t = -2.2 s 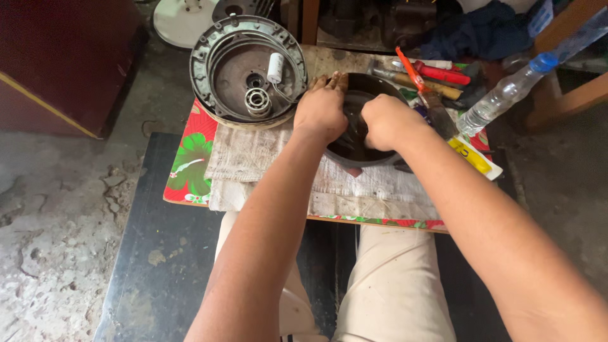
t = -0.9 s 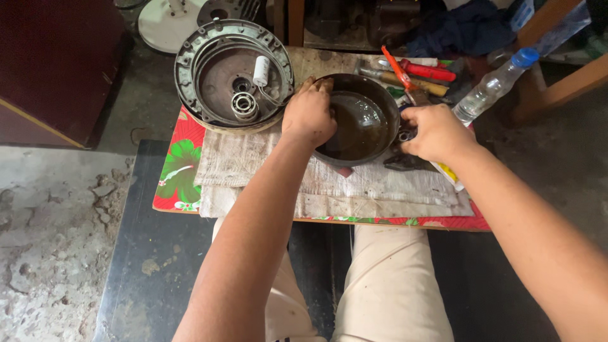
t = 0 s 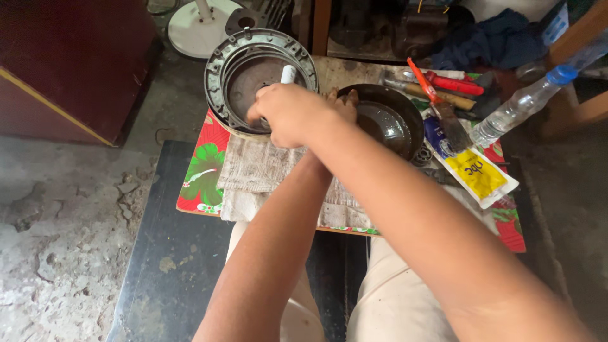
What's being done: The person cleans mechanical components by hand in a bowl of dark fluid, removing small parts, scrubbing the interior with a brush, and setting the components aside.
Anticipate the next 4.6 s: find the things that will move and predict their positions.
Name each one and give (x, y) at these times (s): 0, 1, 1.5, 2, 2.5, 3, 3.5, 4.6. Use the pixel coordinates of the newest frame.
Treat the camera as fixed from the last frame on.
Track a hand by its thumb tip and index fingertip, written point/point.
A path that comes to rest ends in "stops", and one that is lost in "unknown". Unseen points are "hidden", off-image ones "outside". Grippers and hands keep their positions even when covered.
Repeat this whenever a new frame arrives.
steel ball bearing: (265, 120) (371, 143) (369, 153) (370, 149) (370, 146) stops
left hand: (353, 120)/(352, 89) (351, 116)/(355, 76) (353, 128)/(357, 75) (351, 126)/(359, 76) (351, 124)/(358, 76) (352, 125)/(364, 79) (349, 110)/(361, 83) (351, 118)/(363, 78)
right hand: (279, 135)/(249, 119) (380, 149)/(375, 135) (375, 159)/(372, 149) (374, 158)/(368, 142) (378, 157)/(371, 138) (372, 154)/(374, 143) (382, 158)/(373, 142) (383, 159)/(376, 143)

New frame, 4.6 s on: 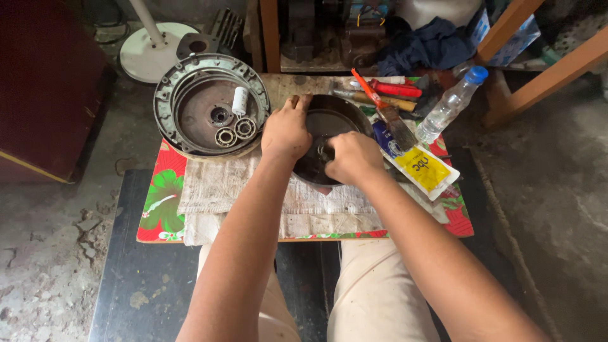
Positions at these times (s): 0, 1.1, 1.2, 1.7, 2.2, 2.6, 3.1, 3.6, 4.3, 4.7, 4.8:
steel ball bearing: (245, 128) (245, 128) (245, 128) (245, 128) (245, 128) (245, 128) (245, 128) (239, 130) (339, 150) (328, 155) (326, 156)
left hand: (302, 131)/(308, 93) (304, 132)/(308, 94) (304, 133)/(307, 94) (302, 134)/(306, 97) (303, 136)/(305, 95) (302, 137)/(305, 97) (304, 136)/(306, 95) (303, 118)/(291, 92) (308, 135)/(305, 95) (305, 123)/(308, 98) (306, 123)/(308, 98)
right hand: (336, 166)/(329, 151) (322, 160)/(324, 152) (321, 157)/(323, 152) (324, 171)/(319, 142) (325, 165)/(322, 143) (322, 162)/(326, 148) (323, 165)/(323, 151) (247, 140)/(222, 122) (347, 162)/(334, 138) (332, 166)/(323, 152) (327, 169)/(319, 153)

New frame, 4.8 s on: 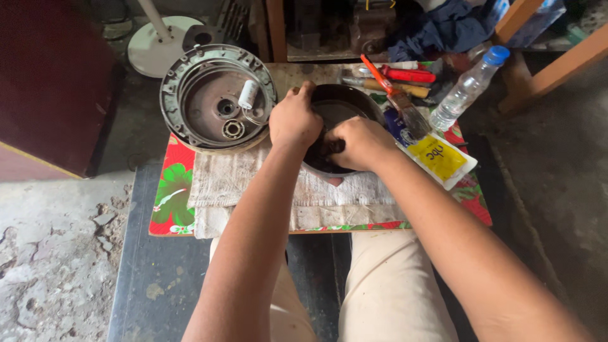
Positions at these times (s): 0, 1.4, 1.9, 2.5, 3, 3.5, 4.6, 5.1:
left hand: (310, 113)/(311, 87) (316, 151)/(311, 144) (317, 147)/(316, 136) (317, 146)/(317, 134) (323, 142)/(316, 135) (317, 131)/(321, 123) (318, 148)/(314, 134) (324, 138)/(323, 116)
right hand: (332, 160)/(324, 143) (338, 154)/(335, 138) (342, 155)/(339, 142) (339, 154)/(335, 133) (337, 144)/(336, 128) (342, 156)/(332, 139) (337, 160)/(329, 138) (336, 161)/(329, 141)

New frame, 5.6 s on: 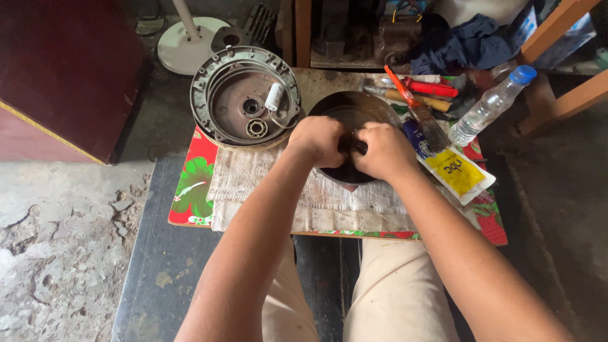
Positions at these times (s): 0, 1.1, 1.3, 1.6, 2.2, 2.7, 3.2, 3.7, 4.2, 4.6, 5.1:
left hand: (337, 157)/(333, 147) (337, 147)/(347, 120) (336, 149)/(337, 135) (337, 153)/(338, 146) (331, 170)/(337, 156) (334, 159)/(337, 148) (334, 152)/(340, 136) (337, 153)/(348, 127) (335, 157)/(354, 119) (338, 152)/(340, 131) (338, 151)/(339, 135)
right hand: (357, 154)/(357, 140) (347, 161)/(355, 153) (353, 159)/(359, 154) (364, 158)/(368, 154) (357, 166)/(357, 147) (358, 152)/(355, 138) (351, 168)/(354, 144) (363, 166)/(355, 147) (361, 160)/(359, 142) (361, 165)/(361, 146) (366, 161)/(358, 144)

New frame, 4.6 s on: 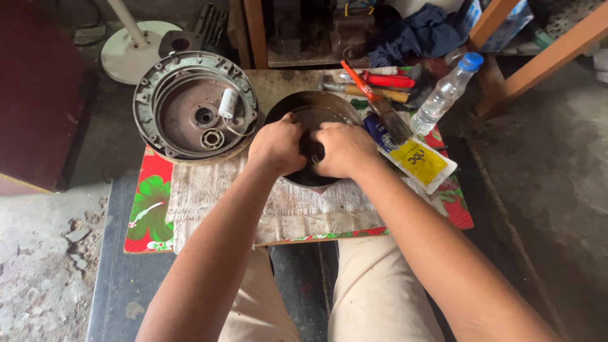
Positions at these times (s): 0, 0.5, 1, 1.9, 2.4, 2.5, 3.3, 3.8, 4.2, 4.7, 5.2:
left hand: (300, 159)/(300, 137) (300, 158)/(300, 141) (300, 157)/(304, 138) (300, 156)/(305, 137) (302, 153)/(308, 132) (302, 153)/(310, 133) (302, 151)/(310, 130) (304, 156)/(307, 134) (299, 166)/(307, 154) stops
right hand: (323, 170)/(322, 150) (328, 166)/(318, 149) (328, 172)/(320, 161) (331, 168)/(315, 154) (322, 163)/(321, 143) (324, 165)/(320, 146) (328, 166)/(318, 142) (316, 170)/(326, 150) (330, 163)/(324, 147) (334, 162)/(336, 152) (330, 162)/(324, 152)

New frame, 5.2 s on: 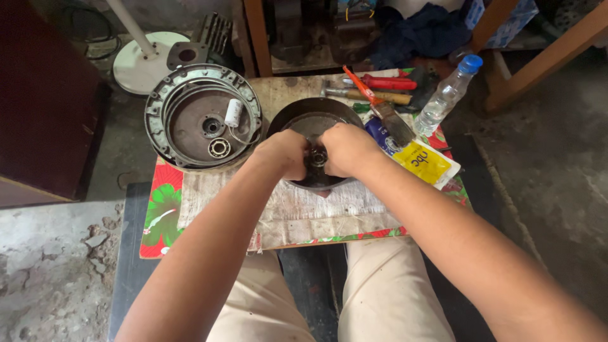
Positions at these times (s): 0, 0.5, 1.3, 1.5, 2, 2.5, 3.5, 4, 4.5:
steel ball bearing: (308, 149) (305, 152) (306, 156) (303, 153) hidden hidden hidden (328, 159) (328, 159)
steel ball bearing: (318, 158) (320, 163) (324, 153) (319, 156) (324, 132) (310, 140) (311, 147) (330, 113) (312, 133)
left hand: (297, 171)/(305, 159) (299, 163)/(308, 155) (306, 172)/(305, 154) (299, 161)/(303, 151) (321, 101)/(326, 86) (292, 90)/(299, 77) (295, 140)/(304, 115) (323, 92)/(329, 80) (297, 87)/(302, 76)
right hand: (330, 166)/(324, 156) (321, 181)/(325, 163) (329, 163)/(321, 146) (325, 166)/(324, 148) (322, 127)/(319, 135) (315, 134)/(312, 144) (311, 160)/(311, 137) (327, 112)/(330, 104) (315, 141)/(318, 120)

